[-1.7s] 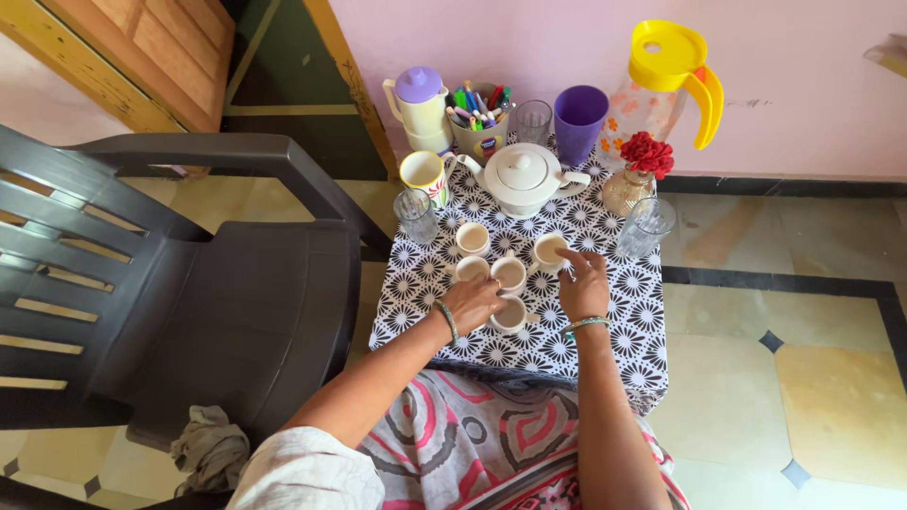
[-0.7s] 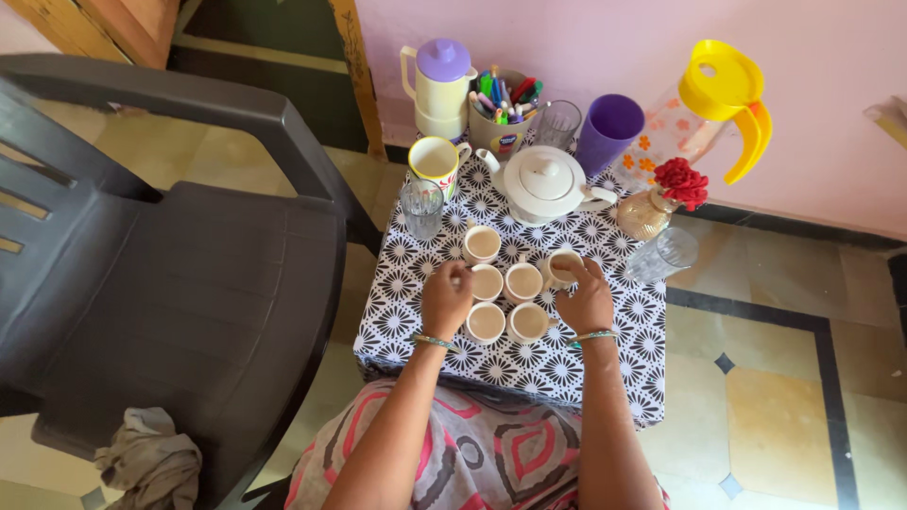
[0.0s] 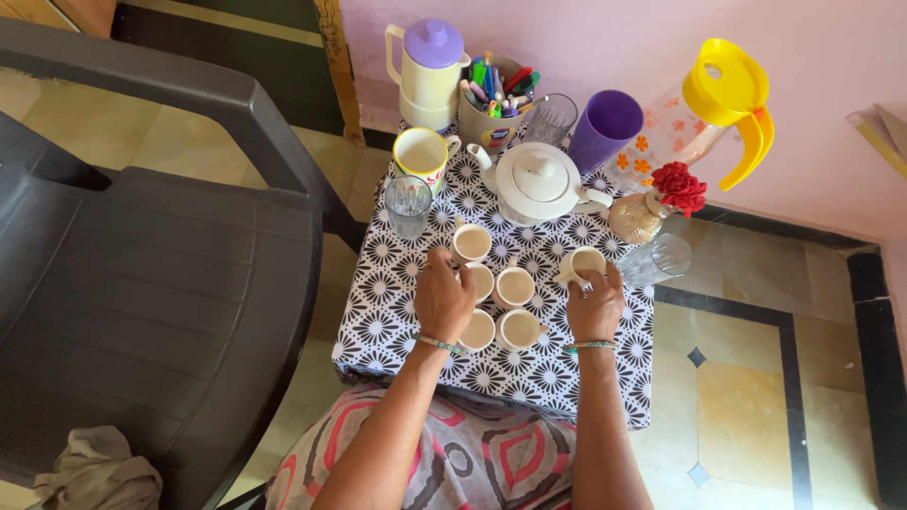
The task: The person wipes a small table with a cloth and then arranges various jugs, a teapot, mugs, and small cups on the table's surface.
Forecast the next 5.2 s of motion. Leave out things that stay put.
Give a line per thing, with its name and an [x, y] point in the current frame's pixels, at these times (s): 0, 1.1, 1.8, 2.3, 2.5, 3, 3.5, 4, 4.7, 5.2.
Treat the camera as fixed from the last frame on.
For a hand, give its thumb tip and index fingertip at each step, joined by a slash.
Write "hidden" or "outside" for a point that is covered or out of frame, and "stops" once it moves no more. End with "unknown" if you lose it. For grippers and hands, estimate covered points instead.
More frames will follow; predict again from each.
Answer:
small cream teacup: [472, 244] [472, 240] [469, 229] stops
small cream teacup: [514, 286] [517, 273] [516, 248] [522, 246] [522, 246] [521, 239] [519, 235] [520, 235] [520, 243] [520, 243]
small cream teacup: [584, 266] [583, 262] [583, 262] [575, 262] [575, 261] [571, 248] [569, 245] [569, 242] [576, 249] [576, 249]
left hand: [462, 267]/[449, 255] [456, 254]/[464, 246] [464, 247]/[469, 237] [456, 251]/[457, 230] [455, 244]/[450, 228] [516, 258]/[521, 250] [519, 253]/[521, 254] [526, 254]/[526, 253] [449, 241]/[451, 242] [461, 247]/[465, 236]
right hand: [577, 282]/[585, 267] [506, 292]/[519, 246] [515, 264]/[516, 225] [581, 284]/[574, 233] [572, 276]/[574, 239] [557, 263]/[579, 229] [553, 260]/[576, 225] [554, 258]/[574, 225] [513, 347]/[521, 281] [529, 293]/[547, 274]

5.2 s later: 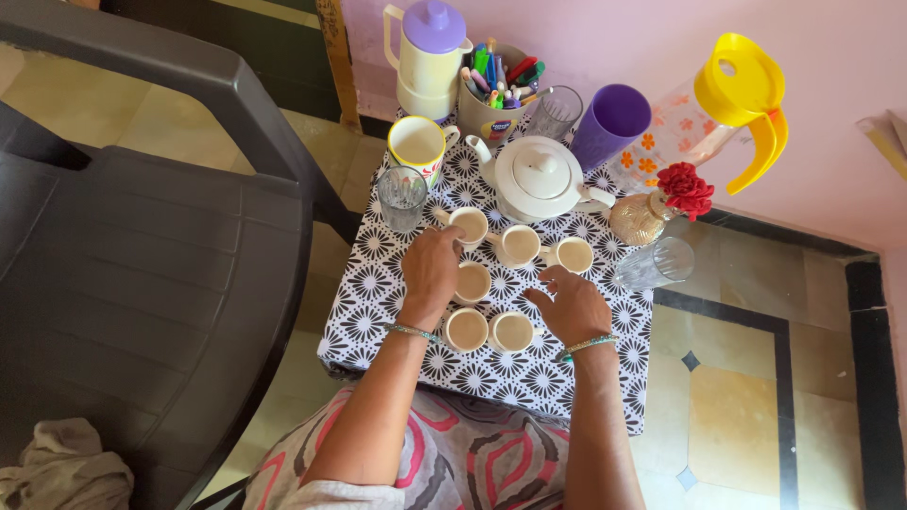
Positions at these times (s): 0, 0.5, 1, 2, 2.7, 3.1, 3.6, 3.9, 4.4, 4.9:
small cream teacup: [471, 282] [471, 282] [471, 282] [469, 286] [506, 240] [508, 237] [495, 220] stops
small cream teacup: [512, 333] [503, 330] [562, 253] [558, 235] [563, 232] [563, 232] [559, 231] stops
small cream teacup: [465, 330] [465, 330] [465, 330] [465, 330] [465, 330] [465, 330] [465, 330] [465, 330] [471, 328] [545, 237]
left hand: [457, 244]/[461, 233] [458, 247]/[460, 236] [491, 245]/[498, 236] [463, 269]/[461, 265] [486, 248]/[485, 232] [510, 262]/[503, 211] [504, 239]/[485, 194] [502, 242]/[486, 194] [499, 232]/[482, 183] [544, 268]/[524, 189]
right hand: [524, 296]/[543, 277] [501, 358]/[500, 311] [551, 263]/[572, 217] [559, 237]/[606, 213] [485, 258]/[527, 214] [510, 261]/[529, 211] [556, 248]/[553, 239] [502, 308]/[491, 293] [488, 343]/[482, 331] [561, 263]/[561, 246]

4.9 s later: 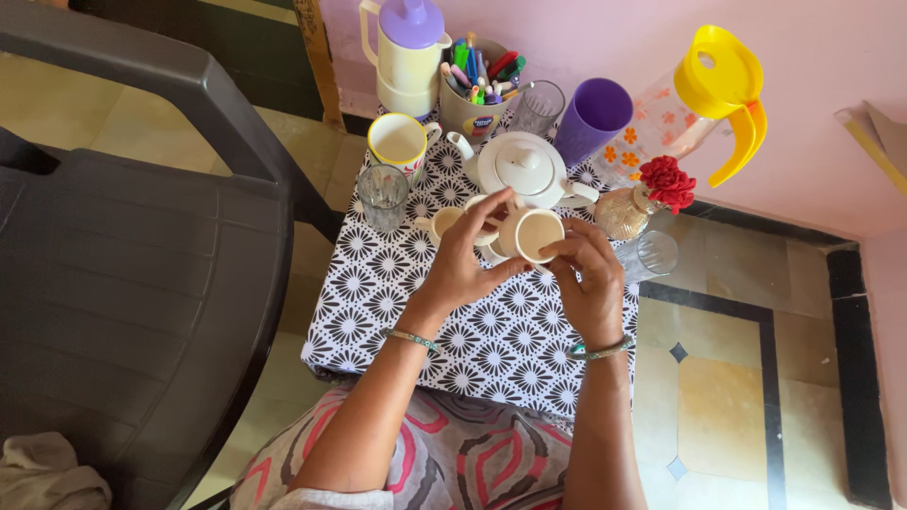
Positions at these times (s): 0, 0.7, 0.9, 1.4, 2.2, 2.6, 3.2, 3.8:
small cream teacup: [533, 235] [535, 239] [544, 219] [538, 203] stops
left hand: [533, 267]/[511, 188] [503, 235]/[520, 212] [499, 221]/[501, 188] [490, 237]/[515, 192] [485, 235]/[513, 191] [440, 250]/[438, 210] [440, 352]/[452, 341] [446, 353]/[453, 338]
right hand: [550, 261]/[549, 244] [568, 243]/[568, 227] [579, 231]/[581, 217] [570, 214]/[570, 199] [563, 217]/[565, 196] [595, 247]/[602, 222] [483, 374]/[481, 350] [492, 352]/[494, 334]

